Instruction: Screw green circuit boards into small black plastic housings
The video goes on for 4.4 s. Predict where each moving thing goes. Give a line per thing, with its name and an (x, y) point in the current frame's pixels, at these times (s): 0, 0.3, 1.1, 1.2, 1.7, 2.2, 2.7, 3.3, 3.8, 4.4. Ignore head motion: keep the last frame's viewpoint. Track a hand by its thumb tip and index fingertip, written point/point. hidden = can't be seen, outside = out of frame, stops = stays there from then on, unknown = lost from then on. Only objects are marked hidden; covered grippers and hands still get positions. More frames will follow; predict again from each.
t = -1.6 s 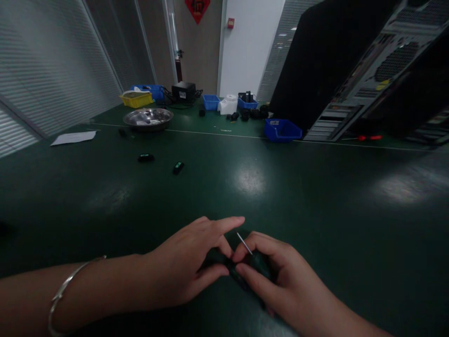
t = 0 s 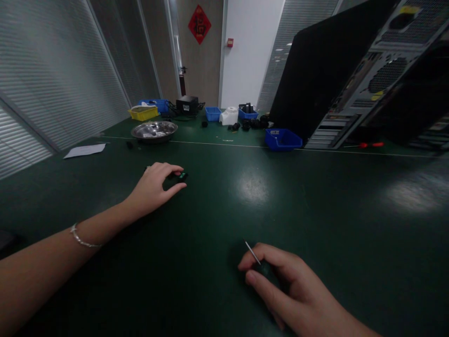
green-handled screwdriver: (264, 269) (265, 271) outside outside (267, 271) (262, 251) (262, 261) (261, 263) (261, 263) (260, 254)
small black plastic housing: (182, 176) (186, 183) (228, 251) (228, 251) (228, 253) (227, 260) (222, 244) (222, 245) (224, 248) (223, 253)
small green circuit board: (182, 175) (191, 188) (230, 249) (231, 250) (230, 251) (227, 260) (222, 244) (222, 244) (223, 246) (224, 253)
left hand: (184, 185)/(183, 173) (188, 192)/(191, 185) (215, 261)/(230, 262) (215, 260)/(230, 261) (215, 260)/(231, 260) (216, 263)/(232, 255) (214, 250)/(228, 240) (216, 249)/(227, 244) (217, 254)/(226, 249) (219, 271)/(232, 245)
right hand: (245, 273)/(238, 274) (246, 272)/(239, 273) outside outside (266, 264)/(244, 266) (262, 258)/(247, 234) (258, 264)/(233, 253) (262, 267)/(234, 256) (257, 267)/(232, 254) (259, 261)/(239, 244)

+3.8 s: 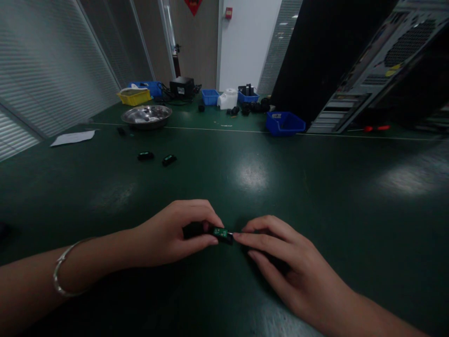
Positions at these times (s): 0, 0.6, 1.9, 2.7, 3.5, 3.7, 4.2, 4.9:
green-handled screwdriver: (261, 249) (260, 241) (263, 250) (261, 241) (267, 243) (267, 243) (284, 241) (274, 244)
small black plastic housing: (222, 235) (222, 240) (222, 233) (222, 243) (223, 253) (223, 255) (223, 257) (224, 261)
small green circuit board: (221, 233) (222, 240) (221, 230) hidden (245, 225) (246, 227) (247, 233) (250, 244)
left hand: (216, 241)/(224, 236) (217, 257)/(231, 231) (214, 238)/(220, 230) (218, 265)/(226, 227) (214, 254)/(244, 246) (216, 258)/(245, 249) (218, 275)/(241, 251) (218, 264)/(233, 253)
right hand: (256, 252)/(231, 240) (258, 247)/(238, 231) (261, 254)/(235, 246) (260, 247)/(240, 231) (263, 241)/(242, 219) (261, 242)/(243, 233) (264, 236)/(257, 242) (254, 250)/(247, 243)

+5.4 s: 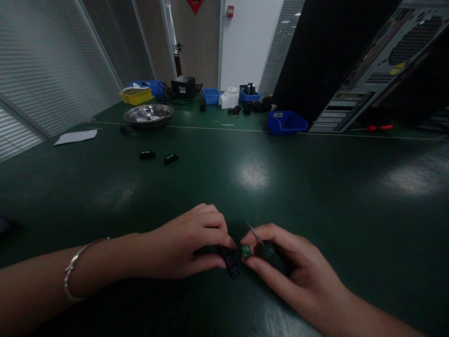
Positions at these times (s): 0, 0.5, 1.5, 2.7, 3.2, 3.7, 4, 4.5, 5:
green-handled screwdriver: (268, 251) (266, 256) (261, 267) (266, 257) (265, 260) (264, 264) (267, 266) (268, 258) (257, 240)
small black plastic housing: (230, 262) (233, 266) (234, 269) (233, 254) (186, 163) stops
small black plastic housing: (147, 155) (147, 155) (147, 155) (147, 155) (147, 155) (147, 155) (148, 154) (162, 150) (225, 241)
small green circuit board: (246, 251) (241, 256) (234, 266) (230, 252) (186, 162) stops
left hand: (225, 266)/(236, 259) (226, 269)/(243, 259) (229, 272)/(232, 264) (225, 254)/(231, 248) (186, 169)/(183, 165) (188, 168)/(179, 167) (164, 156)/(163, 152) (168, 159)/(168, 148) (218, 256)/(232, 240)
right hand: (249, 260)/(243, 254) (251, 261)/(234, 253) (238, 277)/(225, 269) (246, 267)/(233, 253) (248, 268)/(232, 255) (247, 272)/(231, 259) (251, 275)/(234, 262) (254, 269)/(240, 245) (256, 248)/(239, 233)

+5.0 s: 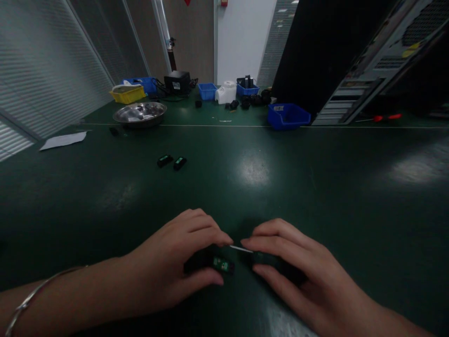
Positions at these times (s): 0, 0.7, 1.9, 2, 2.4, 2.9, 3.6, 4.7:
small black plastic housing: (222, 265) (218, 244) (221, 250) (221, 250) (218, 248) (217, 239) (216, 245) (212, 238)
left hand: (216, 275)/(232, 256) (213, 248)/(221, 242) (217, 256)/(225, 247) (218, 256)/(225, 246) (212, 251)/(231, 241) (209, 239)/(229, 235) (214, 247)/(231, 240) (204, 232)/(222, 242)
right hand: (260, 265)/(240, 251) (262, 265)/(243, 256) (259, 265)/(243, 253) (260, 267)/(243, 254) (262, 259)/(246, 243) (261, 262)/(241, 255) (260, 268)/(241, 263) (260, 266)/(241, 247)

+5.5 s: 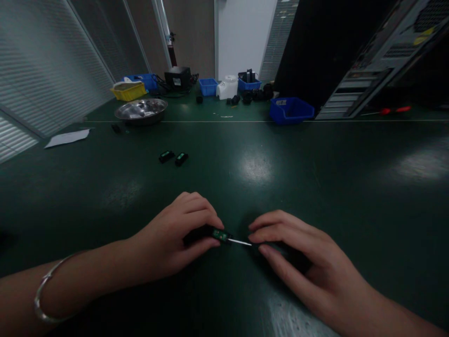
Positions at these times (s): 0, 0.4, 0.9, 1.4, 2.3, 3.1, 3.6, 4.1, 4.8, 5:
left hand: (213, 238)/(225, 234) (213, 235)/(224, 229) (212, 230)/(224, 224) (212, 237)/(227, 229) (217, 236)/(227, 228) (217, 236)/(226, 227) (218, 233)/(225, 225) (216, 233)/(225, 224) (217, 236)/(225, 227) (217, 238)/(226, 228)
right hand: (265, 247)/(251, 248) (265, 250)/(255, 231) (266, 247)/(260, 247) (265, 249)/(260, 247) (264, 249)/(259, 246) (266, 249)/(260, 244) (264, 246)/(258, 242) stops

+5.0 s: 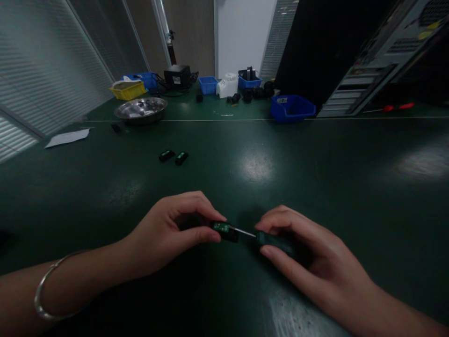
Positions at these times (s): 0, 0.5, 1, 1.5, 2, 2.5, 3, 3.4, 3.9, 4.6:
small black plastic housing: (224, 230) (223, 225) (223, 229) (223, 228) (223, 228) (224, 228) (222, 219) (224, 223) (224, 227) (224, 231)
left hand: (218, 237)/(227, 227) (216, 230)/(227, 220) (217, 234)/(228, 224) (217, 231)/(225, 223) (217, 233)/(228, 223) (219, 232)/(225, 224) (215, 224)/(225, 216) (212, 226)/(226, 219) (213, 230)/(226, 223) (214, 232)/(227, 230)
right hand: (264, 246)/(258, 239) (265, 246)/(258, 237) (264, 244)/(259, 239) (267, 245)/(262, 243) (266, 246)/(262, 244) (266, 244)/(262, 241) (266, 247)/(262, 243) (265, 248)/(260, 246) (265, 250)/(260, 248) (263, 249)/(262, 252)

